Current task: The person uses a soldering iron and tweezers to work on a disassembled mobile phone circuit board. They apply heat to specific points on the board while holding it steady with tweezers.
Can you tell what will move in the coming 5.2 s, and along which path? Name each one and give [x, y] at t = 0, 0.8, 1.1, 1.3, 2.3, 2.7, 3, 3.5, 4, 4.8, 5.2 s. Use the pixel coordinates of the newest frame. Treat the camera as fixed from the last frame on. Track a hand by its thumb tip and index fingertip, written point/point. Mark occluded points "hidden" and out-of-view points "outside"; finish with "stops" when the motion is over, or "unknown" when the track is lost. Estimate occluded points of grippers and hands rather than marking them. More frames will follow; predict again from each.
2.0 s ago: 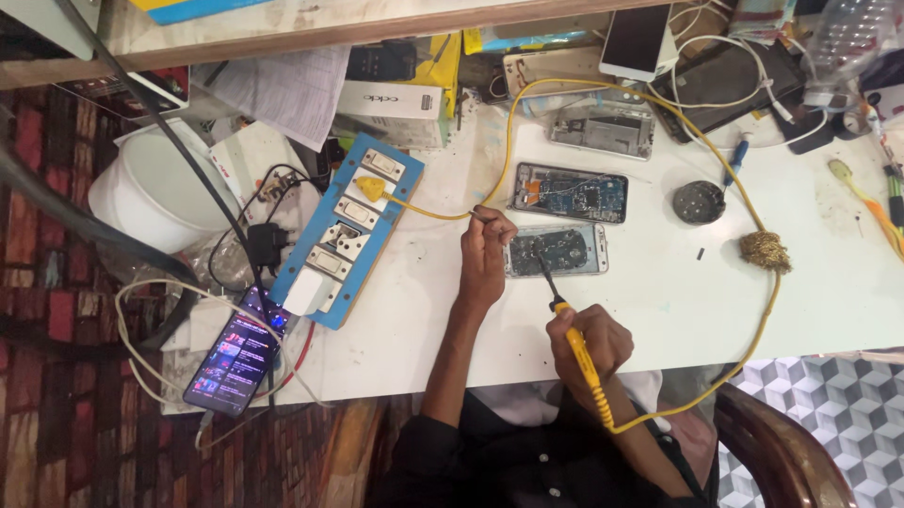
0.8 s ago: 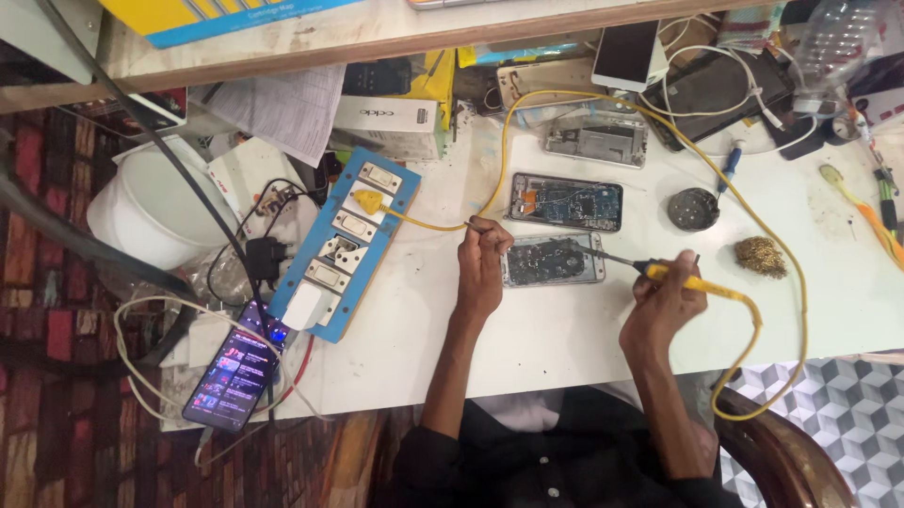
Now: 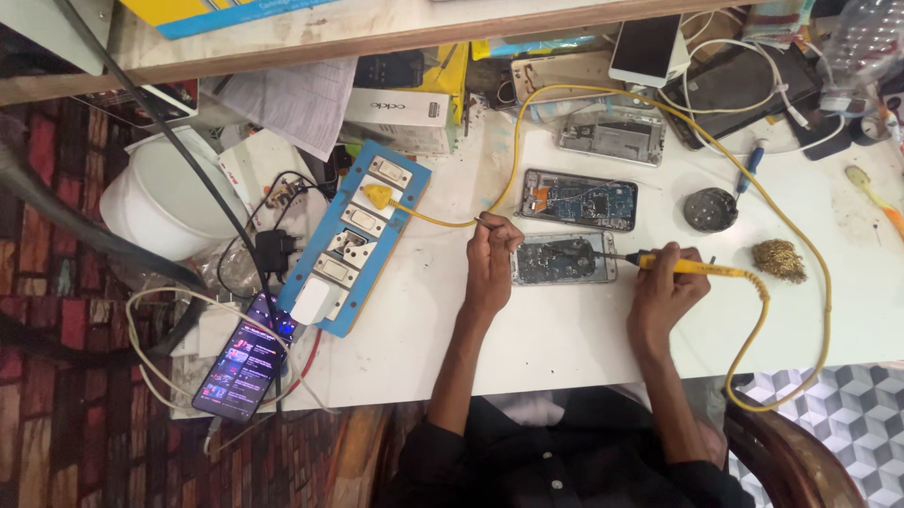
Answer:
yellow soldering iron: [661, 262] [670, 218] [671, 218] [673, 225] [663, 263] [658, 256] [662, 244] [669, 230] [662, 226] [656, 238] [654, 281]
right hand: [674, 241]/[657, 262] [668, 194]/[657, 220] [672, 197]/[657, 218] [677, 203]/[660, 222] [662, 244]/[669, 253] [654, 241]/[666, 243] [662, 230]/[674, 229] [663, 216]/[674, 217] [655, 210]/[663, 215] [650, 223]/[661, 227] [649, 266]/[662, 270]

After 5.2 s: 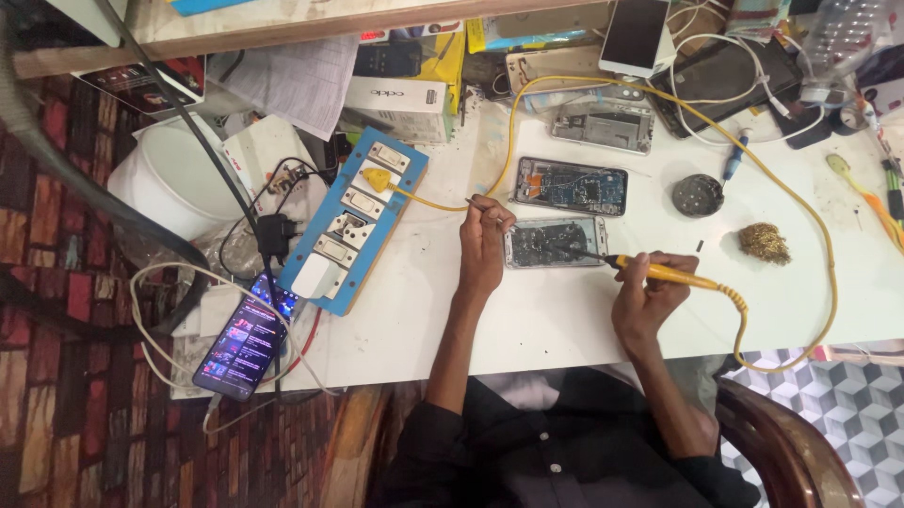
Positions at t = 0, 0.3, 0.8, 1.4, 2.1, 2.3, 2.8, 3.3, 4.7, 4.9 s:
right hand: [641, 253]/[654, 258] [660, 253]/[666, 260] [662, 254]/[666, 261] [659, 249]/[660, 258] [658, 249]/[658, 257] [663, 249]/[660, 257] [666, 251]/[663, 260] [664, 251]/[662, 260] [661, 243]/[660, 254] [662, 242]/[660, 253]

